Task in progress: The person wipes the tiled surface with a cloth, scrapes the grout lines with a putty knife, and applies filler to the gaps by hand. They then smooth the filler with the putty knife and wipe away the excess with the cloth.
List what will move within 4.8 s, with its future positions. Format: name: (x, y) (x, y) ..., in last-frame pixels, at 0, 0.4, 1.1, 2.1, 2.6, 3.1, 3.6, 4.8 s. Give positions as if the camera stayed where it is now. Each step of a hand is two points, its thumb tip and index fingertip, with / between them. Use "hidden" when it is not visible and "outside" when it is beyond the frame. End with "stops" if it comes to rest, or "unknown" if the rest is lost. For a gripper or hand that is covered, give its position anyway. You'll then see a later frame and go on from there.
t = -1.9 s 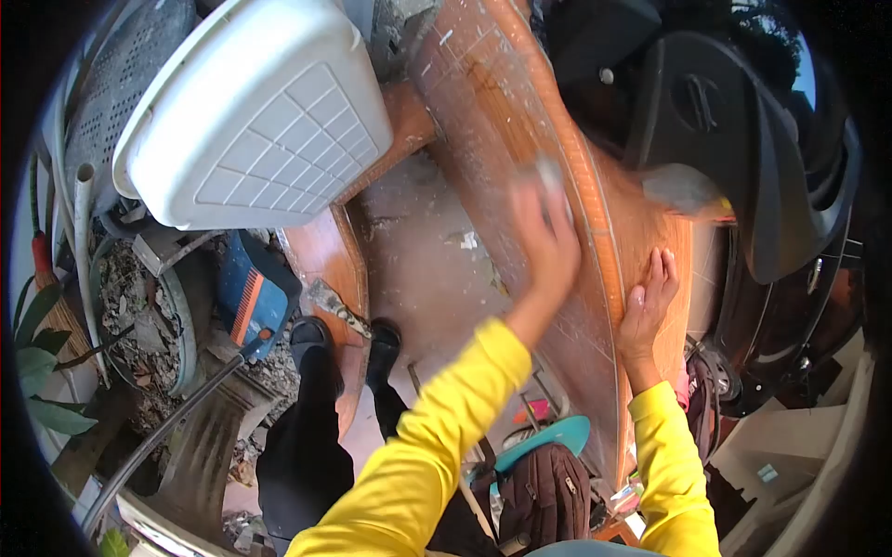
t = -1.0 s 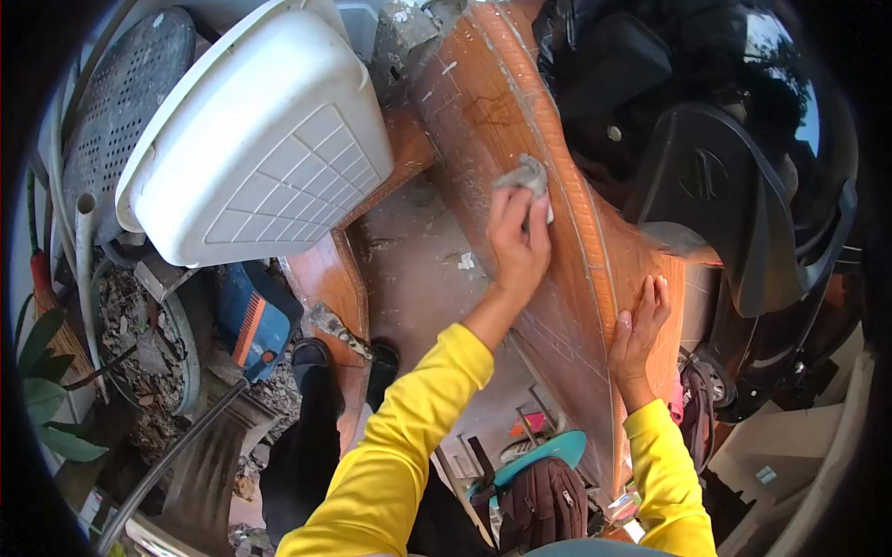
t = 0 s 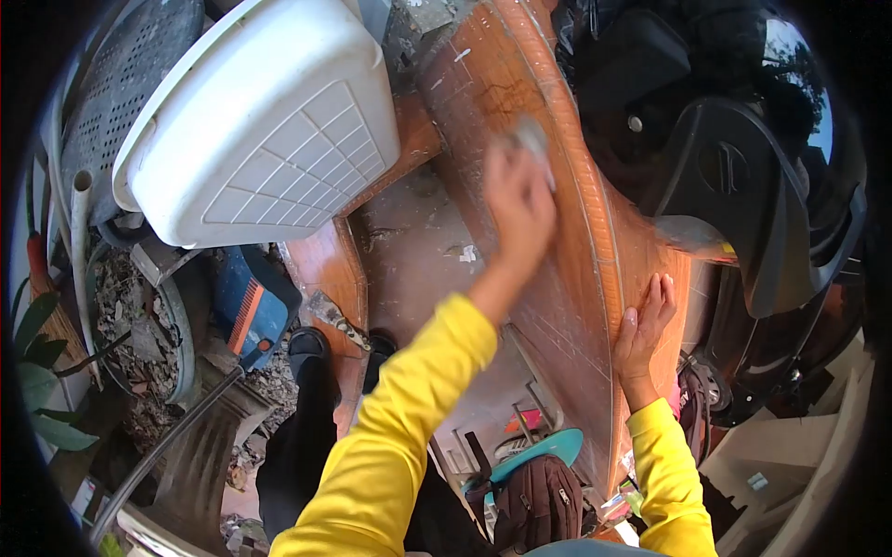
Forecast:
gray wiping cloth: (527, 136) (497, 136) (434, 79) (556, 395) (417, 452) (361, 414) (375, 408) (370, 392)
metal putty knife: (339, 322) (339, 322) (339, 322) (339, 322) (339, 322) (344, 320) (498, 163) (462, 102)
left hand: (539, 159)/(533, 155) (507, 137)/(501, 131) (467, 104)/(456, 94) (539, 400)/(551, 385) (405, 473)/(408, 457) (354, 441)/(353, 422) (366, 434)/(366, 418) (364, 419)/(366, 405)
right hand: (632, 308)/(656, 276) (633, 305)/(657, 274) (632, 307)/(656, 275) (637, 309)/(657, 279) (412, 357)/(412, 345) (354, 345)/(368, 330) (491, 207)/(518, 168) (454, 139)/(483, 109)

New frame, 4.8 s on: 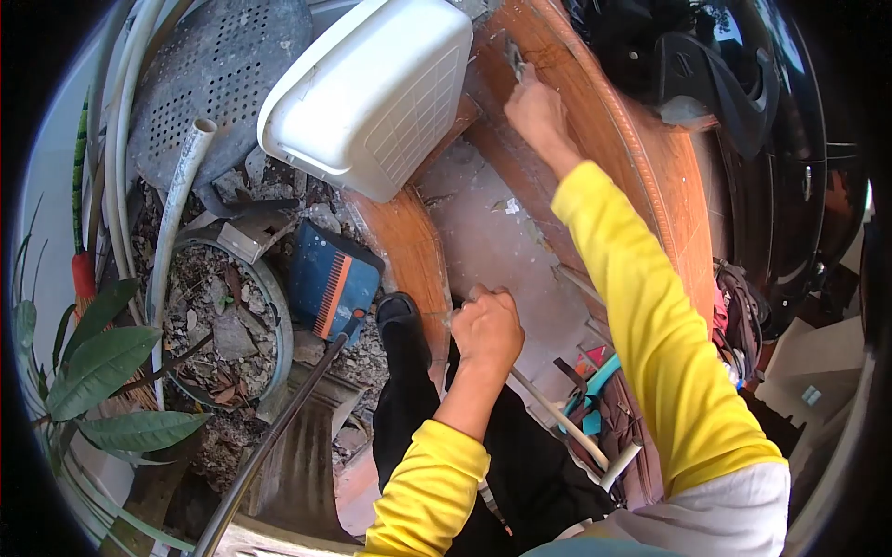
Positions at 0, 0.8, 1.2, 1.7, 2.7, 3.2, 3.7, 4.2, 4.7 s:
gray wiping cloth: (499, 290) (507, 279) (512, 277) (514, 274) (504, 278) (504, 276) (492, 277) stops
metal putty knife: (517, 63) (534, 43) (528, 35) (535, 70) (481, 75) (483, 80) stops
left hand: (500, 314)/(497, 305) (507, 303)/(502, 294) (512, 302)/(506, 293) (516, 299)/(510, 289) (507, 301)/(500, 291) (504, 299)/(498, 292) (497, 304)/(489, 293) (491, 306)/(483, 296) (493, 299)/(485, 287)
right hand: (520, 86)/(529, 67) (543, 76)/(552, 54) (542, 65)/(549, 44) (542, 104)/(551, 78) (491, 96)/(497, 87) (490, 101)/(505, 91) (488, 88)/(498, 95) (482, 88)/(487, 100) (487, 105)/(498, 95)

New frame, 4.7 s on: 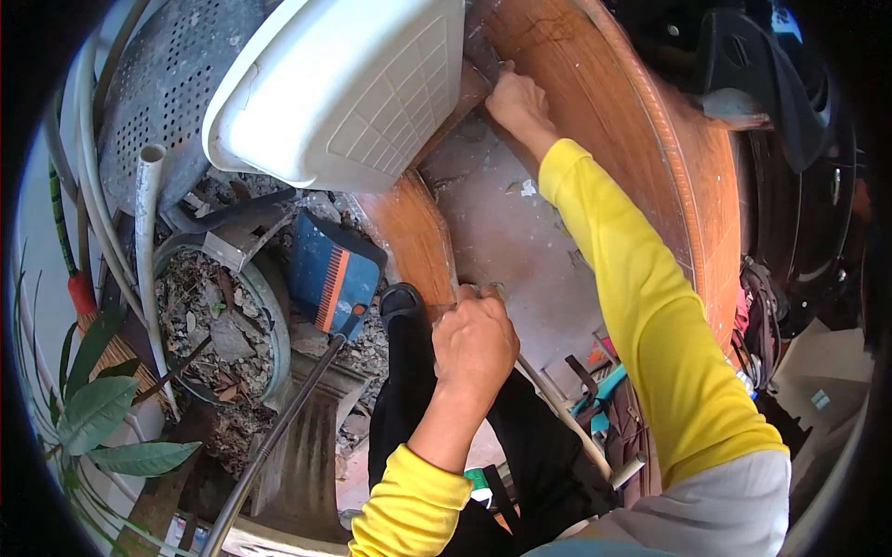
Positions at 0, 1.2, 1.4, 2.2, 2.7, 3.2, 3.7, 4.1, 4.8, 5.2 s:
gray wiping cloth: (489, 288) outside (467, 37) (449, 35) (468, 24) (469, 22) outside (548, 26) (472, 40) (504, 87)
metal putty knife: (485, 58) (738, 186) stops
left hand: (493, 318)/(484, 303) (545, 12)/(536, 7) (499, 50)/(501, 55) (467, 31)/(467, 30) (486, 21)/(478, 16) (491, 26)/(489, 21) (541, 6)/outside (583, 59)/(565, 43) (484, 31)/(481, 29) (534, 105)/(519, 98)
right hand: (493, 83)/(507, 71) (716, 181)/(717, 179) (715, 181)/(716, 176) (714, 181)/(716, 175) (713, 180)/(710, 184) (710, 179)/(711, 181) (709, 181)/(717, 175) stops

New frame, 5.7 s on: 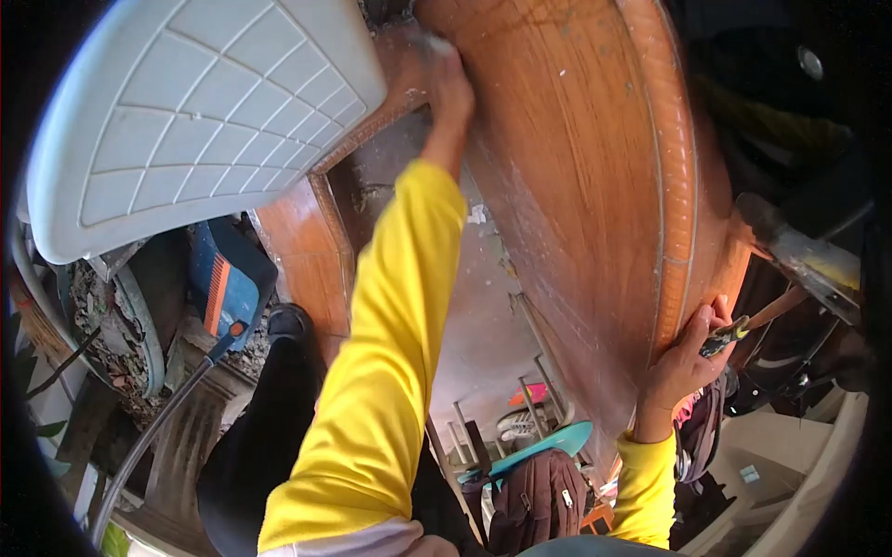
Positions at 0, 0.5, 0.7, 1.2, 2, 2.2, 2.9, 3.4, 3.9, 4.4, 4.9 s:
gray wiping cloth: (425, 42) (420, 28) (502, 177) (524, 326) (431, 437) (411, 441) (435, 429) (464, 425) (466, 426) (482, 425) (481, 427)
metal putty knife: (746, 326) (743, 324) (744, 321) (683, 370) (578, 190) (556, 144) (679, 411) (727, 343) (688, 414) (721, 378) (693, 420)
left hand: (446, 43)/(447, 41) (442, 42)/(437, 38) (519, 187)/(514, 177) (529, 350)/(519, 338) (428, 463)/(417, 449) (416, 466)/(405, 452) (438, 452)/(427, 429) (468, 445)/(453, 426) (470, 443)/(455, 427) (487, 442)/(470, 426) (484, 440)/(470, 426)
right hand: (707, 312)/(706, 309) (707, 310)/(708, 306) (709, 306)/(720, 300) (665, 352)/(676, 340) (548, 256)/(575, 207) (543, 219)/(565, 176) (651, 451)/(673, 421) (706, 382)/(700, 363) (669, 454)/(674, 428) (693, 421)/(691, 397) (662, 458)/(658, 440)

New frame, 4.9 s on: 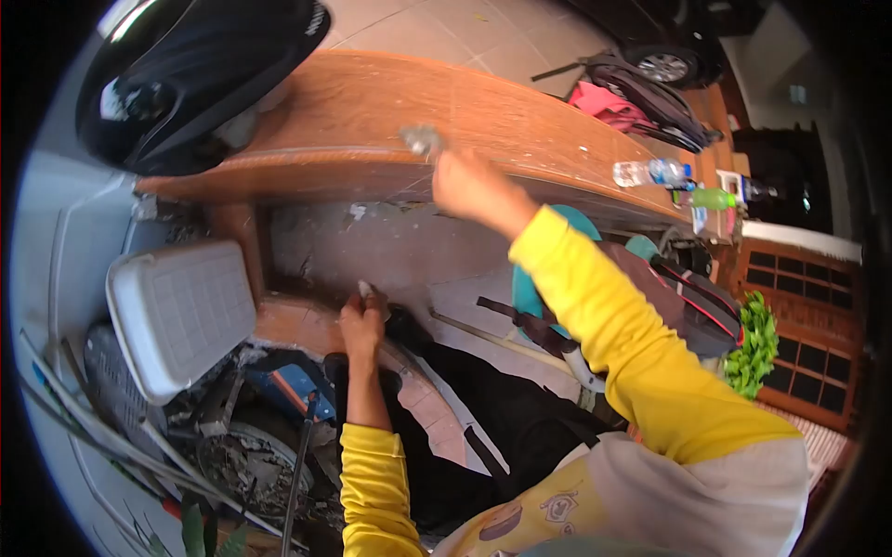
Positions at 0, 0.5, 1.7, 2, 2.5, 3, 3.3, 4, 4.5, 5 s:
gray wiping cloth: (365, 290) (360, 286) (385, 281) (386, 281) (387, 282) (386, 281) (386, 280) (391, 284) (381, 283) (382, 281)
metal putty knife: (424, 142) (578, 172) (594, 168) (587, 177) (591, 158) (542, 157) (548, 171) (557, 184) (555, 158) (527, 114)
left hand: (367, 293)/(369, 296) (367, 289)/(369, 293) (391, 278)/(389, 288) (392, 278)/(390, 289) (392, 281)/(390, 288) (389, 283)/(387, 291) (390, 283)/(388, 292) (397, 285)/(394, 292) (385, 285)/(386, 292) (385, 283)/(386, 290)
right hand: (446, 177)/(444, 173) (579, 187)/(579, 192) (601, 175)/(600, 182) (595, 184)/(592, 183) (597, 171)/(595, 179) (548, 184)/(548, 175) (558, 195)/(555, 185) (570, 206)/(566, 192) (564, 179)/(561, 170) (533, 141)/(530, 142)

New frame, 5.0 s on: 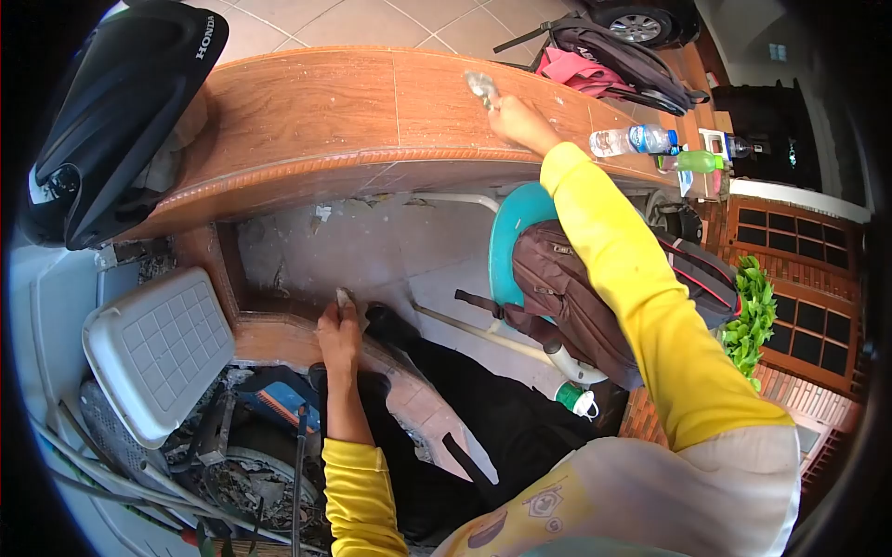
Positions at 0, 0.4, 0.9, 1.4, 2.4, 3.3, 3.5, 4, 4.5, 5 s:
gray wiping cloth: (343, 298) (340, 301) (334, 308) (321, 310) (297, 331) (239, 344) (229, 335) (138, 244) (153, 245) (164, 242)
metal putty knife: (484, 91) (466, 92) (409, 146) (331, 141) (295, 187) (237, 233) (320, 116) (341, 93) (349, 97) (353, 99)
left hand: (345, 301)/(349, 306) (345, 306)/(346, 306) (337, 312)/(341, 315) (324, 317)/(326, 316) (301, 342)/(304, 336) (238, 349)/(249, 341) (227, 336)/(235, 327) (158, 227)/(143, 229) (167, 229)/(156, 224) (173, 233)/(168, 230)
right hand: (492, 121)/(490, 121) (475, 114)/(475, 115) (431, 172)/(426, 155) (363, 168)/(360, 157) (310, 220)/(308, 178) (257, 254)/(259, 231) (322, 152)/(326, 134) (335, 125)/(334, 106) (344, 122)/(341, 115) (346, 121)/(342, 114)

